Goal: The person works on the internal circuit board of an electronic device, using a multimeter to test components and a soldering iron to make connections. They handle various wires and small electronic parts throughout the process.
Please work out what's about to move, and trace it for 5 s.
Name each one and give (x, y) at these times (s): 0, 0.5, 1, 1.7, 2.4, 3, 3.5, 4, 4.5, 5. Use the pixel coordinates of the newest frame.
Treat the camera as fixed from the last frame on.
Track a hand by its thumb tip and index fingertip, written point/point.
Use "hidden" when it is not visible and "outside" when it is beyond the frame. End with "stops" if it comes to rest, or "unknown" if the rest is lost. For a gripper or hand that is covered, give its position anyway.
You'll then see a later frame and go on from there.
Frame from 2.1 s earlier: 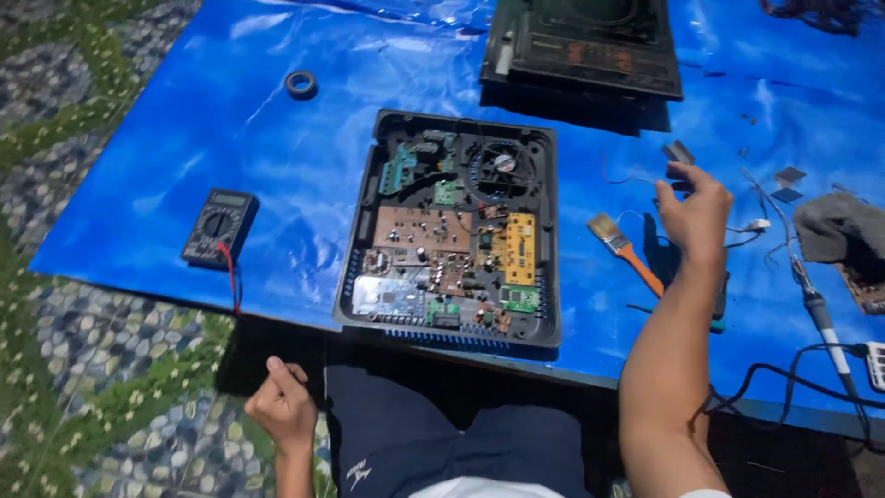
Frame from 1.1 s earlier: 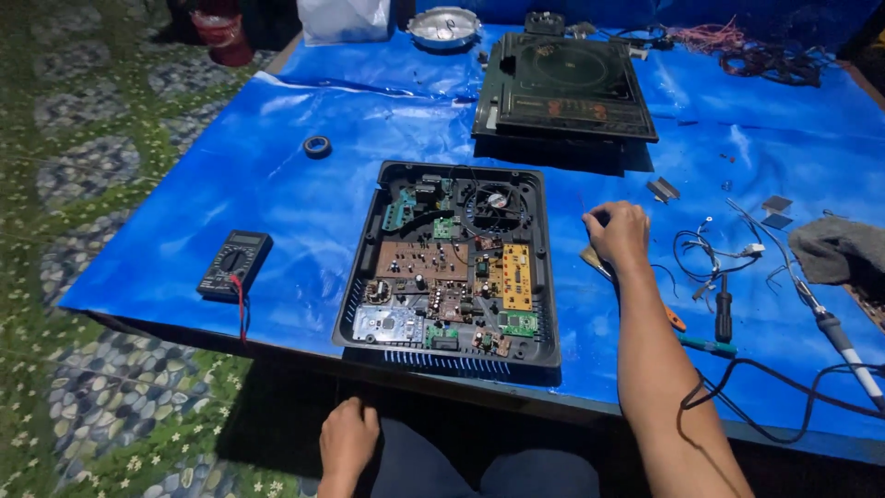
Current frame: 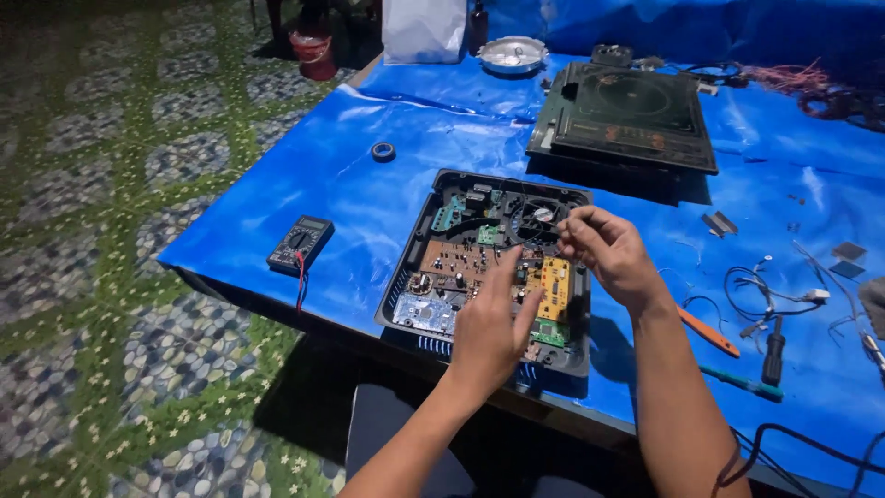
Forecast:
thin red wire: (556, 232) (524, 269) (512, 284) (501, 300) (507, 306) (494, 324) (489, 324) (487, 342) (465, 364) (449, 361)
left hand: (537, 285)/(520, 251) (536, 287)/(535, 304) (515, 308)/(521, 325) (477, 320)/(488, 343) (464, 344)/(474, 355) (481, 343)/(485, 354) (459, 355)/(468, 373) (476, 359)/(485, 372) (446, 336)/(463, 351) (422, 326)/(437, 336)
right hand: (574, 217)/(566, 221) (544, 258)/(527, 250) (532, 287)/(516, 271) (528, 295)/(523, 287) (555, 278)/(553, 270) (508, 328)/(501, 321) (515, 310)/(515, 306) (498, 338)/(491, 329) (481, 370)/(474, 358) (470, 373)/(466, 373)

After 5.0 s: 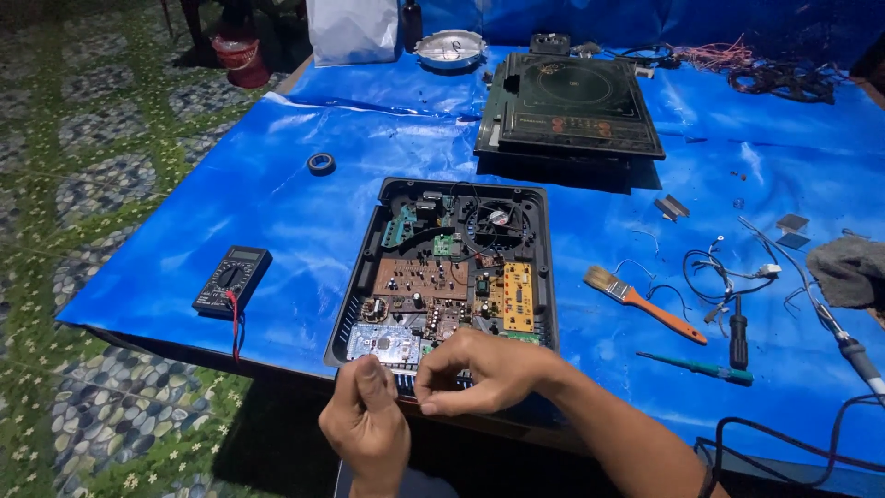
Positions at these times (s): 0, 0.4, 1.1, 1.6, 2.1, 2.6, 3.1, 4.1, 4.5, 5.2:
thin red wire: (408, 401) (360, 403) (424, 342) (454, 308) (475, 276) (443, 283) (444, 266) (454, 265) (451, 274) (432, 269)
left hand: (373, 366)/(392, 373) (316, 356)/(345, 370) (419, 373)/(427, 371) (419, 377)/(427, 379) (385, 380)/(397, 394) (385, 324)/(392, 317) (398, 284)/(422, 296) (424, 269)/(430, 305) (443, 280)/(418, 273) (403, 286)/(414, 305)
right hand: (432, 412)/(428, 410) (439, 371)/(437, 371) (439, 324)/(428, 317) (497, 256)/(488, 246) (538, 216)/(539, 204) (470, 268)/(463, 264) (481, 265)/(478, 252) (487, 277)/(486, 263) (483, 279)/(479, 275) (498, 299)/(489, 272)

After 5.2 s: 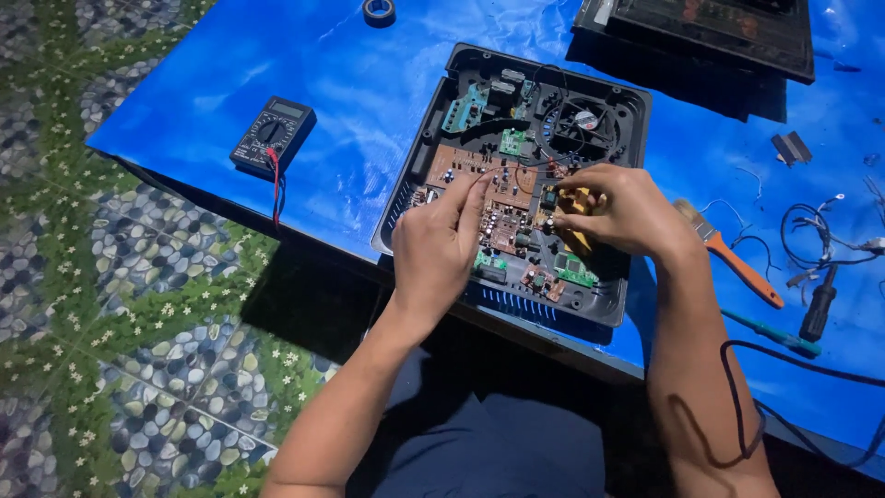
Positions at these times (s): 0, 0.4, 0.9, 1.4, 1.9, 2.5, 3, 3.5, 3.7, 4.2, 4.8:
thin red wire: (506, 169) (505, 172) (495, 175) (495, 175) (495, 177) (512, 192) (535, 222) (558, 242) (547, 243) (512, 194) (480, 207)
left hand: (482, 182)/(484, 208) (475, 188)/(483, 205) (465, 190)/(479, 204) (464, 190)/(475, 214) (460, 191)/(475, 202) (486, 205)/(491, 227) (521, 231)/(506, 254) (525, 270)/(497, 291) (506, 277)/(481, 304) (428, 224)/(429, 253) (452, 228)/(472, 226)
right hand: (567, 219)/(563, 186) (566, 221)/(563, 183) (588, 221)/(585, 186) (562, 224)/(563, 181) (563, 224)/(564, 182) (563, 218)/(556, 180) (560, 230)/(545, 223) (588, 215)/(574, 211) (590, 213)/(574, 211) (605, 171)/(595, 166) (509, 210)/(497, 195)

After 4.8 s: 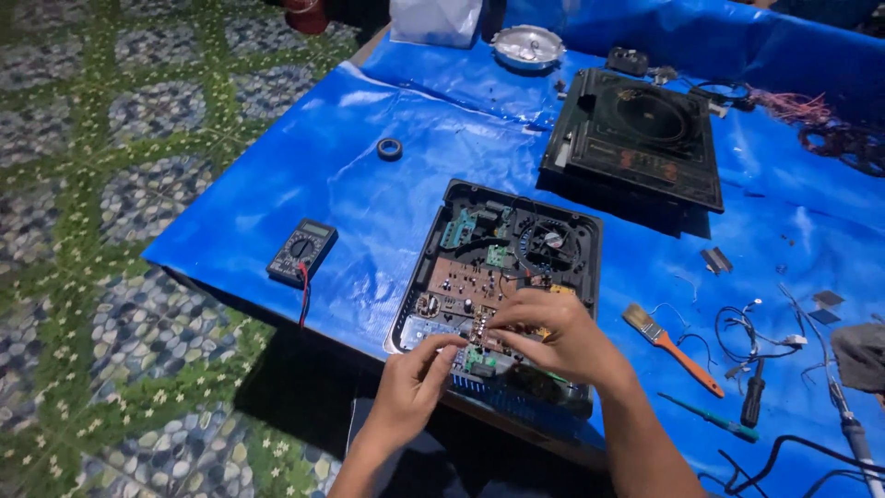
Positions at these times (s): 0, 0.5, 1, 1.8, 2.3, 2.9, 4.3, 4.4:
thin red wire: (476, 336) (456, 276) (455, 218) (462, 177) (464, 182) (468, 184) (459, 198) (458, 199)
left hand: (454, 353)/(469, 348) (433, 298)/(439, 280) (437, 225)/(446, 221) (441, 183)/(443, 184) (446, 186)/(447, 186) (452, 186)/(452, 184) (433, 203)/(436, 201) (436, 209)/(439, 207)
right hand: (498, 340)/(489, 330) (486, 289)/(478, 279) (477, 229)/(473, 215) (484, 185)/(482, 178) (483, 191)/(480, 186) (483, 196)/(482, 189) (482, 210)/(479, 191) (481, 210)/(476, 197)

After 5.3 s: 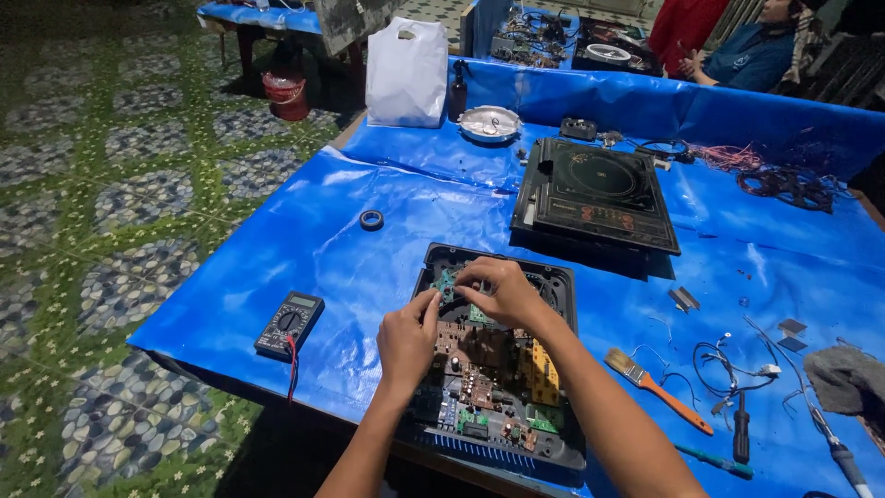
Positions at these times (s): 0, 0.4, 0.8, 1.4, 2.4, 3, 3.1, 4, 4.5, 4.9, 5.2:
thin red wire: (448, 286) (438, 278) (424, 301) (428, 303) (429, 311) (423, 315) (424, 318) (424, 331) stops
left hand: (435, 297)/(437, 293) (403, 318)/(406, 320) (381, 358)/(384, 362) (383, 371)/(390, 375) (385, 372)/(393, 379) stops
right hand: (461, 289)/(455, 282) (481, 256)/(478, 250) (478, 252)/(476, 246) (483, 257)/(481, 251) (480, 263)/(477, 257) (478, 282)/(471, 268) (478, 289)/(468, 273) (474, 302)/(467, 301) stops

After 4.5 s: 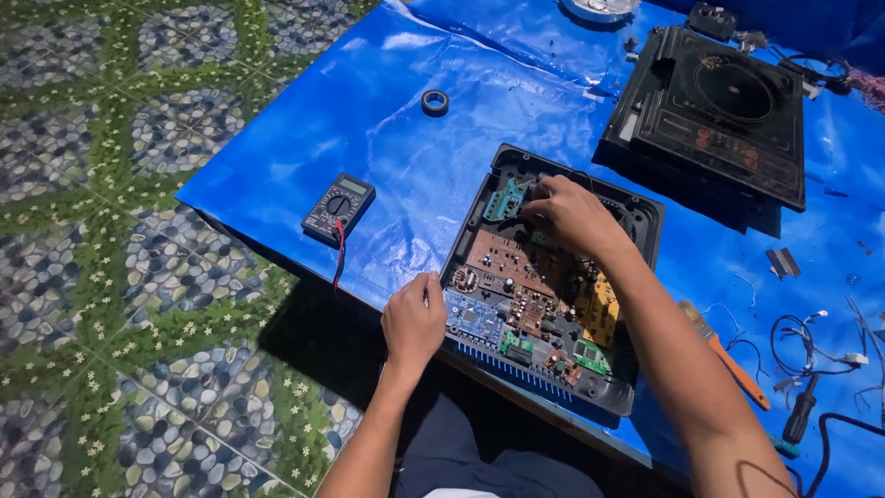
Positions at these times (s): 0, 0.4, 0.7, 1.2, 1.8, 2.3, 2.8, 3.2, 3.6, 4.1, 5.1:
thin red wire: (477, 242) (477, 242) (478, 243) (477, 243) (475, 243) (475, 244) (474, 244) (475, 244) (474, 245) (473, 245) (494, 233)
left hand: (432, 274)/(436, 284) (432, 275)/(435, 286) (431, 275)/(436, 286) (431, 275)/(437, 289) (431, 276)/(436, 287) (432, 274)/(437, 287) (432, 277)/(436, 286) (432, 275)/(437, 286) (433, 276)/(436, 287) (432, 276)/(437, 287) (488, 272)/(492, 249)
right hand: (538, 221)/(530, 217) (536, 223)/(530, 219) (537, 226)/(529, 218) (532, 235)/(523, 222) (525, 229)/(521, 218) (525, 232)/(524, 216) (516, 229)/(526, 216) (515, 236)/(525, 215) (513, 240)/(524, 216) (513, 240)/(519, 224) (512, 230)/(511, 223)

